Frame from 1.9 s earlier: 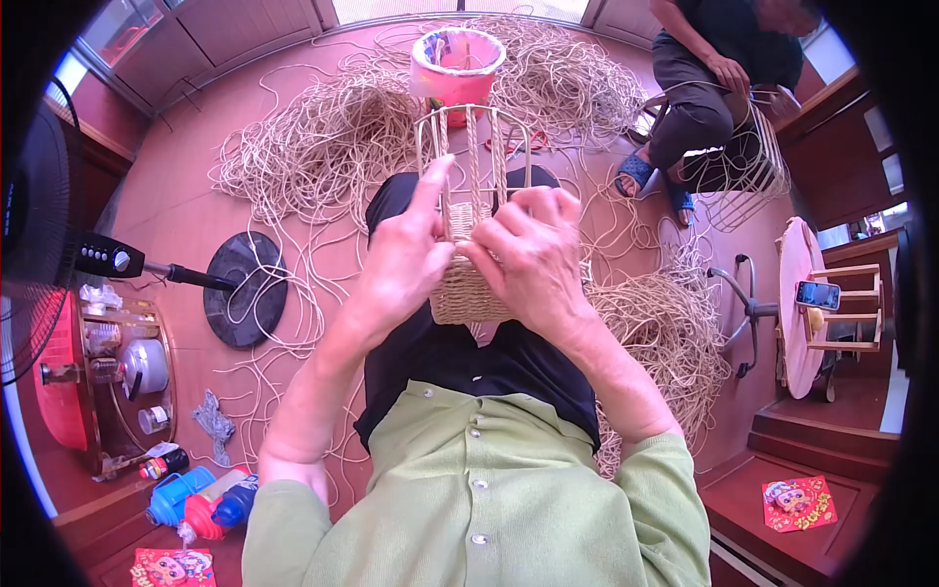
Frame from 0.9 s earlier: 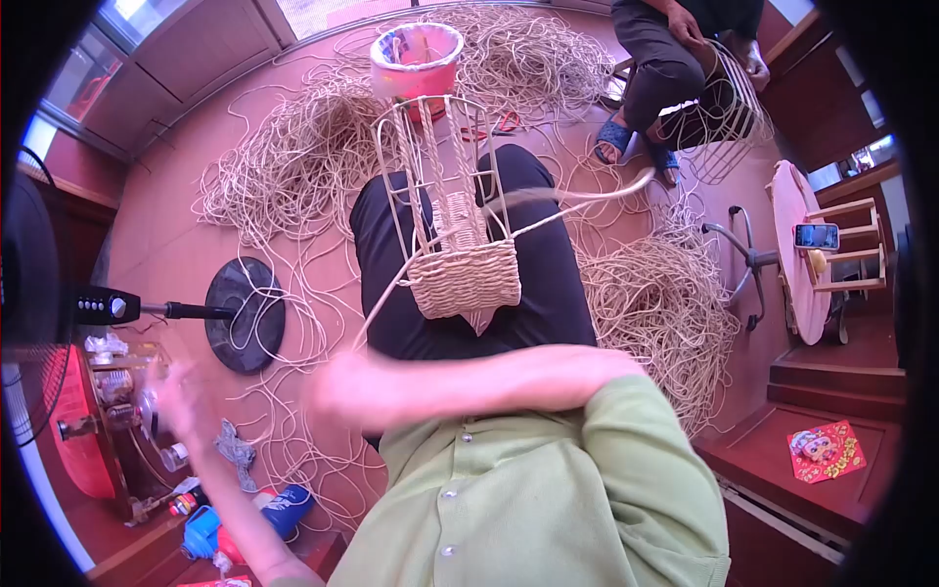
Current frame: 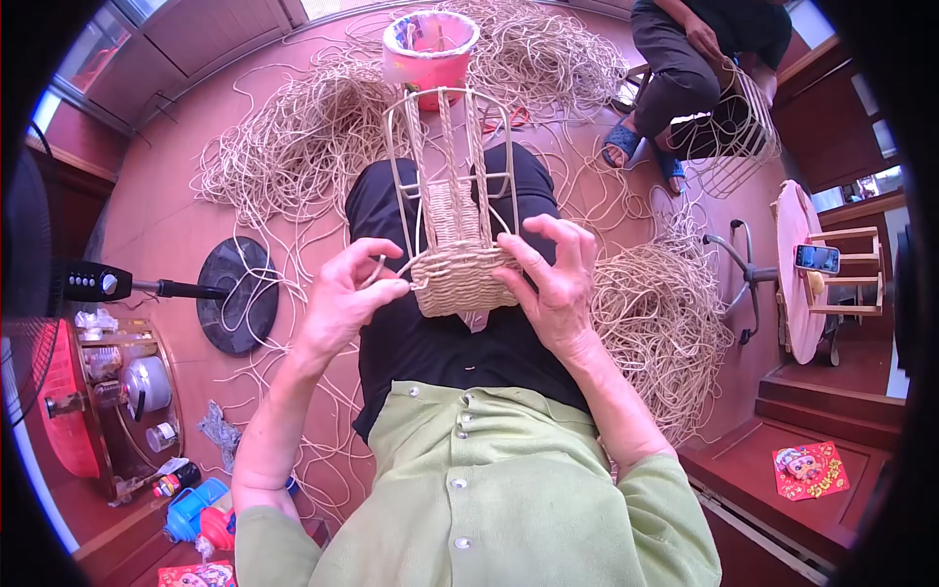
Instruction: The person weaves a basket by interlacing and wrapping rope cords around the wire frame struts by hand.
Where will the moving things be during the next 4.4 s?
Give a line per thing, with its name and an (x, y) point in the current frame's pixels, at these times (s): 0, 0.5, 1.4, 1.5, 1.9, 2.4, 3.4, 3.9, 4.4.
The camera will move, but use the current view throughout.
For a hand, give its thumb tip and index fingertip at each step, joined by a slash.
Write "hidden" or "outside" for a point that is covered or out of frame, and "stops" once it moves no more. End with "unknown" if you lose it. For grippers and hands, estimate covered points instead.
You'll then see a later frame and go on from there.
beige weaving rope cord: (393, 274) (399, 270) (401, 269) (399, 266) (397, 260) (365, 275) (329, 322) (451, 355) (443, 376)
left hand: (400, 283)/(396, 255) (391, 277)/(403, 263) (393, 277)/(403, 268) (388, 271)/(399, 263) (386, 269)/(397, 260) (338, 229)/(348, 224) (48, 315)/(57, 296) (350, 214)/(362, 208) (387, 234)/(402, 233)
right hand: (503, 273)/(512, 235) (451, 308)/(441, 255) (474, 279)/(473, 254) (485, 270)/(486, 249) (459, 270)/(456, 254) (482, 246)/(477, 231) (587, 295)/(600, 244) (665, 315)/(668, 293) (529, 429)/(554, 429)

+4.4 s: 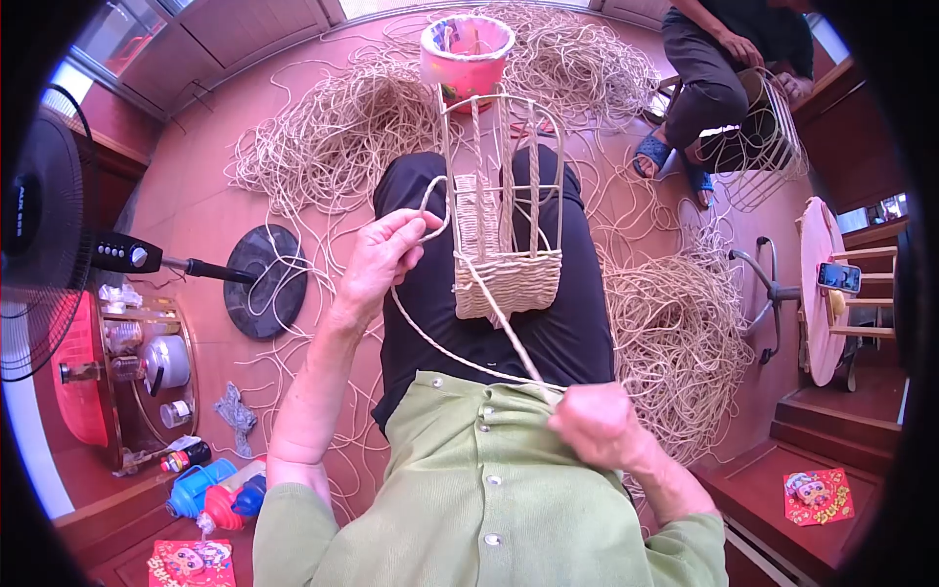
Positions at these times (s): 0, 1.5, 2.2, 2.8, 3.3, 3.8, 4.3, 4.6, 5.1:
partly woven wire-frame basket: (502, 217) (488, 207) (486, 207) (485, 206) (492, 210) (476, 204) (472, 208) (462, 204) (471, 200)
beige weaving rope cord: (467, 362) (480, 374) (468, 390) (473, 390) (498, 391) (566, 262) (528, 356) (524, 356) (540, 337)
left hand: (421, 222)/(436, 222) (322, 257)/(322, 249) (419, 227)/(428, 226) (423, 244)/(427, 243) (443, 247)/(446, 245) (479, 254)/(487, 228) (406, 227)/(393, 235) (413, 207)/(405, 222) (462, 217)/(475, 201)
right hand: (546, 422)/(572, 424) (705, 316)/(709, 295) (519, 270)/(510, 236) (513, 286)/(512, 265) (614, 287)/(618, 299) (596, 265)/(593, 274) (557, 230)/(551, 221) (557, 203)/(531, 205) (591, 189)/(514, 210)

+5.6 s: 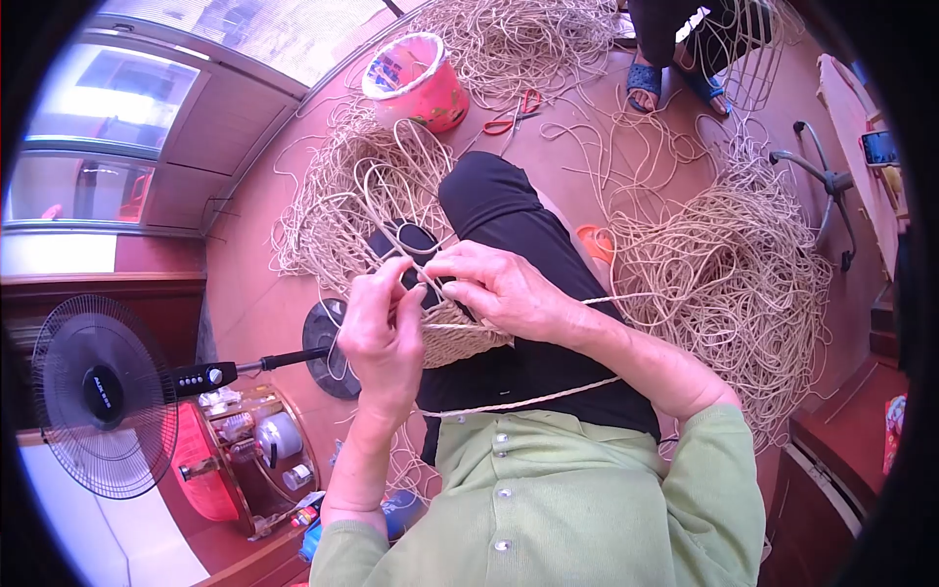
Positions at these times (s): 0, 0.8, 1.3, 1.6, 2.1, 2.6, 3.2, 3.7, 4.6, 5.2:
partly woven wire-frame basket: (425, 264) (421, 268) (416, 273) (432, 261) (414, 264) (419, 264) (415, 273) (400, 285) (388, 285) (398, 265)
beige weaving rope cord: (514, 404) (618, 284) (573, 272) (547, 267) (632, 262) (579, 236) (491, 277) (484, 385) (376, 324) (361, 319)
left hand: (413, 289)/(403, 258) (393, 329)/(404, 301) (390, 315)/(408, 296) (405, 307)/(422, 291) (395, 303)/(420, 297) (393, 298)/(418, 297) (483, 314)/(462, 290) (532, 410)/(528, 394) (388, 307)/(335, 255) (386, 297)/(338, 238)
right hand: (446, 284)/(428, 271) (857, 256)/(855, 243) (726, 171)/(720, 170) (567, 239)/(559, 232) (828, 251)/(825, 253) (714, 175)/(709, 196) (519, 253)/(542, 268) (530, 416)/(537, 403) (436, 283)/(449, 265) (402, 294)/(415, 291)

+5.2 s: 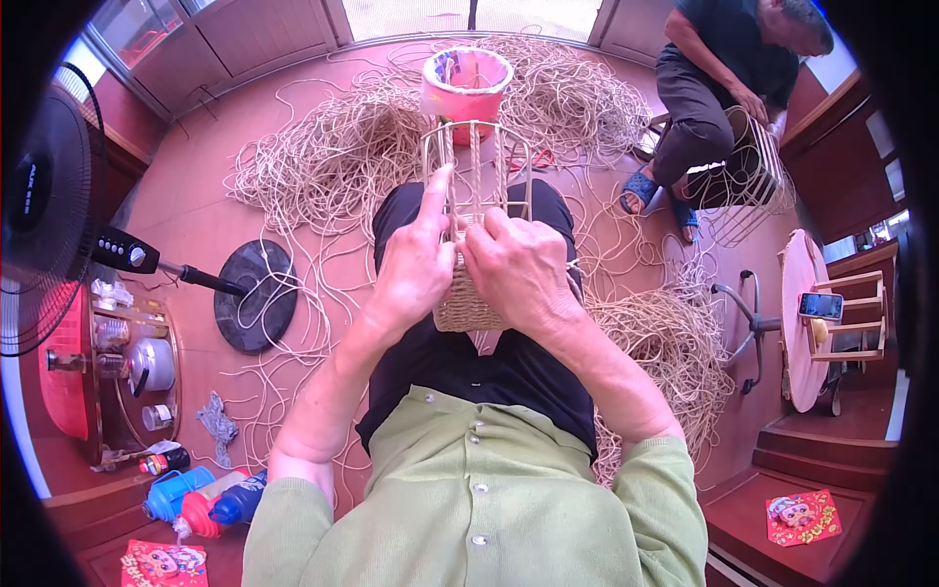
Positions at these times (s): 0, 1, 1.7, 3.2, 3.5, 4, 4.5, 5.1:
partly woven wire-frame basket: (472, 220) (481, 239) (477, 238) (458, 218) (479, 208) (496, 212) (488, 199) (474, 180)
beige weaving rope cord: (458, 242) (332, 307) (381, 278) (352, 281) (352, 281) (413, 269) (422, 267) (494, 201)
left hand: (443, 243)/(435, 166) (165, 394)/(168, 387) (331, 304)/(334, 306) (436, 256)/(410, 207) (449, 255)/(444, 219) (403, 243)/(403, 210) (412, 219)/(424, 184) (454, 225)/(468, 206)
right hand: (469, 246)/(488, 248) (464, 370)/(452, 357) (526, 275)/(533, 245) (490, 254)/(496, 218) (506, 245)/(513, 232) (539, 246)/(545, 229) (522, 235)/(519, 206) (513, 189)/(515, 180)

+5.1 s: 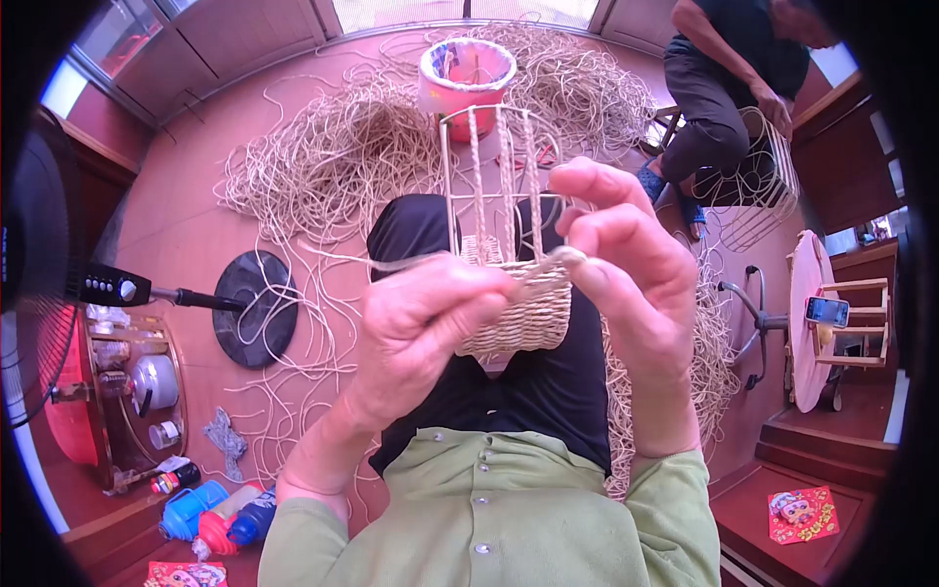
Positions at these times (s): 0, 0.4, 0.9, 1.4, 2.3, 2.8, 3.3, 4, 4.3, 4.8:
partly woven wire-frame basket: (506, 241) (504, 238) (533, 236) (515, 243) (506, 243) (496, 252) (440, 248) (474, 269) (490, 282) (486, 278)
beige weaving rope cord: (531, 270) (463, 227) (556, 282) (509, 244) (477, 245) (488, 253) (566, 268) (565, 308) (579, 319) (577, 316)
left hand: (485, 297)/(500, 273) (456, 231)/(442, 202) (535, 281)/(545, 261) (500, 248)/(500, 242) (391, 315)/(384, 287) (361, 380)/(356, 386) (203, 372)/(207, 369) (413, 321)/(424, 319) (426, 329)/(425, 319) (483, 348)/(471, 313)
right hand: (560, 268)/(562, 257) (509, 264)/(523, 259) (618, 295)/(586, 324) (559, 248)/(529, 267) (579, 275)/(574, 261) (586, 300)/(591, 306) (729, 311)/(720, 307) (713, 344)/(709, 341) (651, 321)/(655, 297) (611, 319)/(608, 326)

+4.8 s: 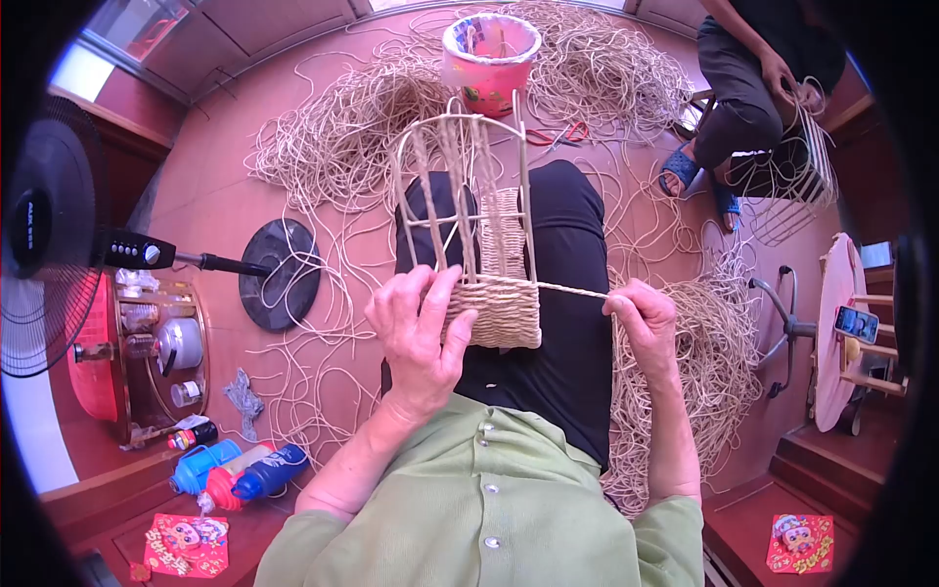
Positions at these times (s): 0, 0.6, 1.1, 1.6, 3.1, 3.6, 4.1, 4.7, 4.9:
partly woven wire-frame basket: (472, 242) (490, 241) (493, 244) (527, 241) (443, 236) (490, 242) (488, 229) (493, 240) (509, 246)
beige weaving rope cord: (575, 291) (588, 303) (546, 358) (587, 362) (619, 293) (534, 408) (602, 321) (602, 272) (575, 281)
left hand: (466, 315)/(454, 277) (534, 302)/(529, 271) (492, 252)/(458, 185) (503, 289)/(479, 223) (525, 192)/(552, 151) (498, 293)/(513, 263) (514, 289)/(527, 246) (518, 296)/(522, 259) (536, 302)/(552, 275)
right hand: (613, 297)/(609, 305) (606, 326)/(621, 319) (521, 254)/(494, 242) (619, 287)/(608, 292) (824, 357)/(822, 347) (567, 279)/(573, 254) (764, 372)/(771, 358) (660, 308)/(669, 292) (583, 310)/(604, 277)

